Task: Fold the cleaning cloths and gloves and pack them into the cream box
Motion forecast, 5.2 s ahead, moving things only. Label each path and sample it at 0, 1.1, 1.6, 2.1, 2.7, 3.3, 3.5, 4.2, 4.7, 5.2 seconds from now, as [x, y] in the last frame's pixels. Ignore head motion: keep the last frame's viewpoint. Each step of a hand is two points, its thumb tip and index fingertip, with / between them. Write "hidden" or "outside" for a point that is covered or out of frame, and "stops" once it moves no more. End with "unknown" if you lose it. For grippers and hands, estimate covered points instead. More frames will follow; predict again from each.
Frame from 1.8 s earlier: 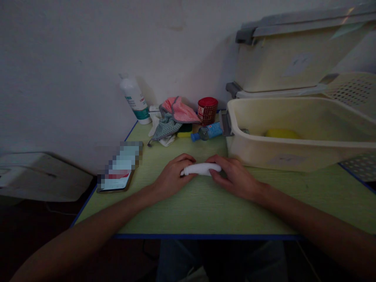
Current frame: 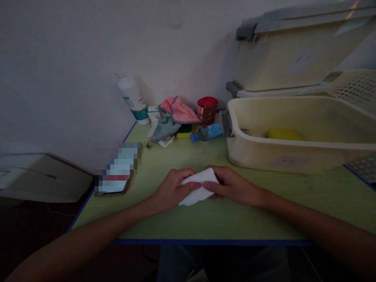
folded white cloth: [199, 186] [200, 177] [198, 173] [200, 171] [197, 187] [198, 192] [201, 188] [205, 181] [195, 173] [211, 117]
left hand: [201, 183]/[194, 188] [200, 188]/[194, 183] [199, 184]/[192, 178] [201, 183]/[194, 177] [202, 180]/[196, 186] [205, 185]/[196, 192] [205, 188]/[202, 185] [204, 185]/[200, 188] [195, 173]/[194, 173] [216, 116]/[208, 116]
right hand: [200, 184]/[204, 186] [207, 169]/[210, 178] [205, 178]/[208, 177] [210, 167]/[219, 183] [206, 181]/[217, 193] [203, 180]/[212, 186] [207, 172]/[214, 182] [212, 168]/[215, 180] [222, 163]/[215, 172] [215, 173]/[216, 176]

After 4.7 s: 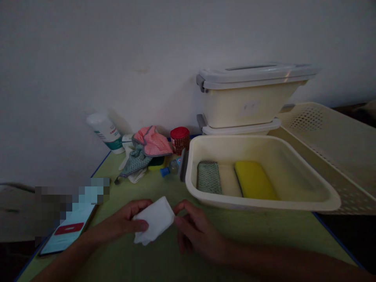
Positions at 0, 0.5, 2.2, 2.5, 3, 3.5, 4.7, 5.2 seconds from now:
folded white cloth: [154, 220] [161, 166] hidden [232, 183] [238, 182] [234, 180] stops
left hand: [149, 225]/[157, 216] [162, 170]/[163, 161] unknown
right hand: [172, 216]/[173, 220] [171, 222]/[173, 225] [171, 227]/[172, 228] [169, 231]/[170, 231] [169, 236]/[167, 237] [168, 238]/[163, 240] [169, 240]/[165, 243] [169, 237]/[170, 239]

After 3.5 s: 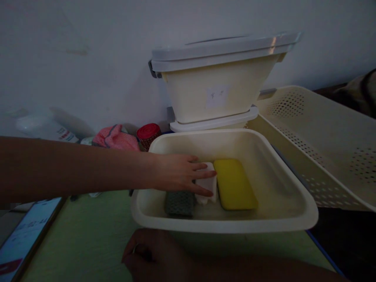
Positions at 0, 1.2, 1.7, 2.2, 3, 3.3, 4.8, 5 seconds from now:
folded white cloth: [206, 183] [207, 183] [207, 183] [197, 178] stops
pink cloth with grey trim: [117, 139] [117, 139] [117, 139] [117, 139] [117, 139] [117, 139] [119, 143] [124, 149]
grey-green textured cloth: [96, 165] [96, 165] [96, 165] [96, 165] [96, 165] [96, 165] [77, 168] [80, 168]
left hand: [194, 187]/[212, 202] [182, 194]/[209, 205] [183, 185]/[213, 195] [106, 201]/[113, 178] [113, 195]/[113, 190] [105, 193]/[100, 177] [92, 185]/[83, 184] [94, 185]/[86, 178]
right hand: [126, 264]/[120, 267] [127, 266]/[123, 270] [126, 263]/[125, 267] [124, 264]/[125, 266] [119, 262]/[127, 269] [108, 260]/[118, 268] [112, 155]/[111, 141] [115, 176]/[116, 155]

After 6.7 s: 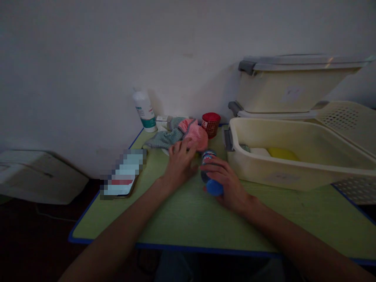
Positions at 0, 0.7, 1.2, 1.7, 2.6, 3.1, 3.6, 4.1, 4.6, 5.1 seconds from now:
clear bottle with blue cap and label: [210, 170] [197, 154] [201, 151] [197, 150] [203, 153] [205, 153] [205, 151] [204, 151] [203, 153] [201, 155]
left hand: [194, 164]/[199, 143] [207, 158]/[202, 157] [209, 163]/[202, 144] [205, 155]/[192, 139] [213, 162]/[197, 138] [214, 162]/[203, 139] [214, 167]/[203, 138] [216, 168]/[207, 150] [201, 146]/[203, 148] [200, 146]/[202, 149]
right hand: [205, 180]/[200, 175] [194, 179]/[201, 148] [201, 172]/[204, 146] [201, 169]/[200, 148] [197, 178]/[199, 149] [196, 177]/[200, 151] [198, 176]/[202, 149] [197, 178]/[202, 147] [196, 178]/[201, 148] [192, 182]/[199, 150]

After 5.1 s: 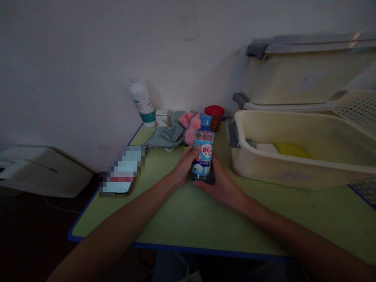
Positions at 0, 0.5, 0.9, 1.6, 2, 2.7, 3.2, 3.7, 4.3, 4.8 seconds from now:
clear bottle with blue cap and label: [203, 152] [197, 156] [202, 158] [205, 155] [203, 157] outside [291, 144] [290, 148] [288, 153] [287, 153]
left hand: [202, 142]/[204, 146] [187, 137]/[204, 152] [194, 141]/[197, 142] [212, 169]/[199, 139] [208, 167]/[193, 140] [336, 108]/outside [272, 152]/[281, 147] unknown
right hand: [193, 180]/[201, 146] [197, 175]/[202, 145] [198, 177]/[203, 146] [195, 192]/[200, 152] [196, 189]/[197, 156] [199, 187]/[189, 167] [198, 199]/[188, 196] [197, 201]/[188, 198] stops

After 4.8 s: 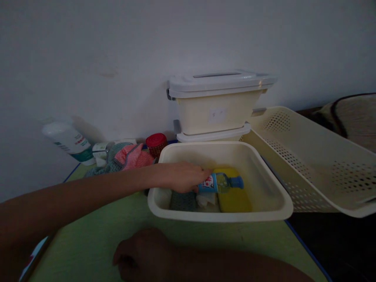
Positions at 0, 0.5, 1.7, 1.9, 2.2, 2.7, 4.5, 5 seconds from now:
clear bottle with blue cap and label: [213, 183] [213, 186] [208, 189] [208, 188] stops
pale box lid with grey handle: [219, 78] [219, 78] [219, 78] [219, 78] [219, 78] [219, 78] [227, 57] [229, 113]
left hand: [195, 191]/[208, 176] [197, 190]/[209, 178] [200, 192]/[205, 185] [199, 193]/[200, 186] [180, 185]/[188, 165] [164, 175]/[160, 148] unknown
right hand: [119, 269]/[114, 265] [120, 270]/[114, 265] [122, 264]/[116, 263] [125, 264]/[119, 262] [167, 277]/[163, 275] [260, 166]/[251, 151] [323, 37]/[299, 41] unknown

